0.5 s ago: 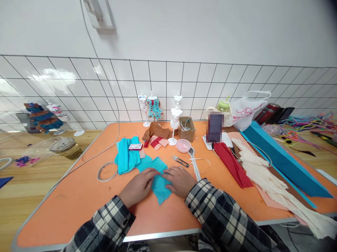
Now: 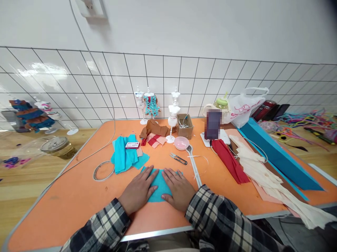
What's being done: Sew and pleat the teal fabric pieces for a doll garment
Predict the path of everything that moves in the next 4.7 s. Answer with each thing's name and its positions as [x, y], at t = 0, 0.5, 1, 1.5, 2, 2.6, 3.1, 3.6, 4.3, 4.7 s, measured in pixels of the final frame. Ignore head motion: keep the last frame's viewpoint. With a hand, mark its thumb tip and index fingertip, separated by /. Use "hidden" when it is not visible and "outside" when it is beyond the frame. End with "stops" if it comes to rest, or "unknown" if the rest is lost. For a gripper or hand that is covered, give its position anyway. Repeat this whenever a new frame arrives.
teal fabric piece: [158, 185] [161, 184] [159, 163] [159, 166] [159, 166] [158, 166] [159, 165] [160, 166] stops
left hand: [156, 188]/[158, 172] [149, 199]/[152, 195] [154, 181]/[156, 178] [147, 179]/[150, 179] [147, 178]/[147, 180] [145, 176]/[144, 178] [149, 186]/[157, 178] [163, 203]/[167, 178] [168, 200]/[168, 176] [169, 199]/[168, 176]
right hand: [161, 198]/[160, 174] [170, 192]/[169, 187] [171, 177]/[168, 167] [169, 176]/[171, 175] [171, 174]/[171, 175] [170, 174]/[172, 175] [171, 174]/[172, 175] [175, 176]/[176, 174] [181, 174]/[184, 174] [181, 175]/[187, 175]

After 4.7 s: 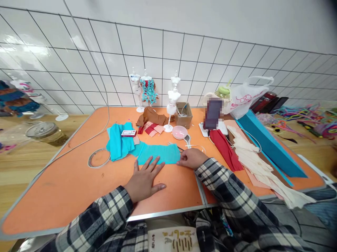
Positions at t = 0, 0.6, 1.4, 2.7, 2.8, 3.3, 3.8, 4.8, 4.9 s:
long white tape strip: [203, 148] [203, 148] [203, 148] [217, 156] [207, 148] [212, 157] [181, 174] [160, 155] [160, 154]
left hand: [166, 185]/[165, 164] [165, 187]/[165, 164] [154, 187]/[153, 165] [143, 175]/[148, 166] [144, 174]/[149, 167] [144, 173]/[150, 165] [184, 167]/[185, 171] [156, 156]/[157, 158] [155, 156]/[156, 157]
right hand: [177, 163]/[183, 163] [164, 182]/[162, 162] [172, 178]/[171, 161] [221, 155]/[216, 150] [205, 153]/[200, 146] [208, 122]/[202, 121] [188, 139]/[167, 138] [179, 163]/[175, 156] [182, 159]/[177, 153]

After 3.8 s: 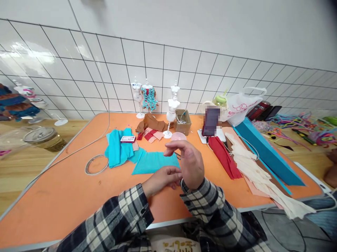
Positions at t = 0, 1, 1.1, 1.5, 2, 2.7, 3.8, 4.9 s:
long white tape strip: [182, 182] [161, 162] [161, 162] [147, 166] [155, 166] [159, 170] [143, 170] [145, 168]
left hand: [184, 174]/[185, 179] [156, 163]/[157, 165] [155, 162]/[155, 164] [147, 159]/[148, 155] [155, 165]/[154, 158] [164, 177]/[164, 173] [144, 170]/[147, 166] [140, 166]/[147, 165]
right hand: [188, 147]/[168, 146] [179, 170]/[174, 163] [182, 166]/[177, 160] [218, 144]/[220, 136] [168, 162]/[166, 161] [159, 159]/[160, 159] [149, 170]/[151, 172] [150, 169]/[152, 168]

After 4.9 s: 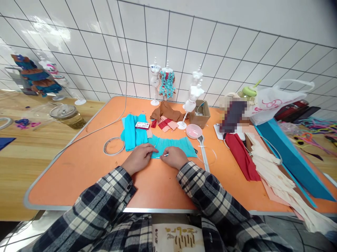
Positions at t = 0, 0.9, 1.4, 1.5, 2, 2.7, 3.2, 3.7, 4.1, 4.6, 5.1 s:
long white tape strip: [161, 156] [163, 156] [166, 156] [165, 156] [170, 156] [172, 158] [179, 159] [180, 158] [181, 158] [180, 161] [179, 163]
left hand: [153, 152]/[159, 153] [156, 155]/[157, 148] [158, 167]/[164, 160] [158, 166]/[163, 160] [160, 166]/[165, 157] [160, 164]/[166, 159] [177, 173]/[180, 160] [183, 179]/[185, 160] [182, 180]/[185, 161] [180, 180]/[180, 164] [183, 182]/[184, 166]
right hand: [161, 157]/[164, 156] [162, 157]/[165, 157] [164, 156]/[166, 156] [166, 155]/[169, 158] [176, 156]/[179, 160] [183, 161]/[187, 162] [183, 161]/[187, 162] [188, 159]/[194, 162] [191, 160]/[198, 162] [189, 163]/[194, 163] [188, 162]/[195, 167]

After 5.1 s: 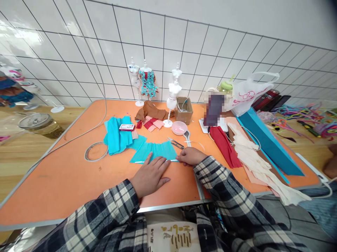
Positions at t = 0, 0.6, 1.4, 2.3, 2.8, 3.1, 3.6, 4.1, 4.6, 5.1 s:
teal fabric piece: [154, 151] [152, 153] [151, 154] [152, 160] [152, 159] [154, 159] [154, 159] [153, 159] [154, 160] [154, 165]
black thread snips: [177, 144] [177, 144] [177, 144] [173, 142] [161, 151] [161, 153] [160, 154] [159, 155] [188, 146] [197, 149]
long white tape strip: [165, 161] [164, 162] [164, 165] [155, 148] [156, 147] [158, 148] [158, 149] [157, 150] [149, 173] [151, 175]
left hand: [169, 179]/[171, 163] [165, 179]/[167, 163] [167, 174]/[166, 164] [157, 150]/[156, 152] [156, 152]/[156, 153] [158, 153]/[158, 155] [157, 153]/[158, 156] [159, 153]/[158, 156] [166, 184]/[175, 179] [132, 161]/[127, 161]
right hand: [175, 159]/[182, 163] [176, 159]/[182, 160] [174, 160]/[180, 163] [174, 145]/[174, 143] [165, 149]/[163, 159] [163, 151]/[162, 160] [160, 153]/[162, 161] [161, 153]/[161, 162] [187, 147]/[190, 146] [173, 154]/[172, 153]

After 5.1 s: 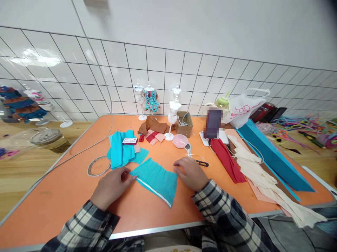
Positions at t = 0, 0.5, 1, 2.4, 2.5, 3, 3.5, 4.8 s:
teal fabric piece: [156, 180] [151, 185] [155, 169] [163, 169] [165, 167] [171, 161] [169, 165] [171, 162]
long white tape strip: [153, 191] [149, 193] [150, 161] [150, 161] [149, 163] [151, 164] stops
left hand: [134, 176]/[129, 176] [131, 147]/[129, 150] [156, 172]/[155, 165] [151, 163]/[149, 168] [152, 165]/[150, 170] [153, 166]/[154, 173] stops
right hand: [175, 168]/[174, 167] [136, 178]/[136, 168] [158, 152]/[162, 152] [158, 162]/[156, 161] [151, 167]/[149, 167] stops

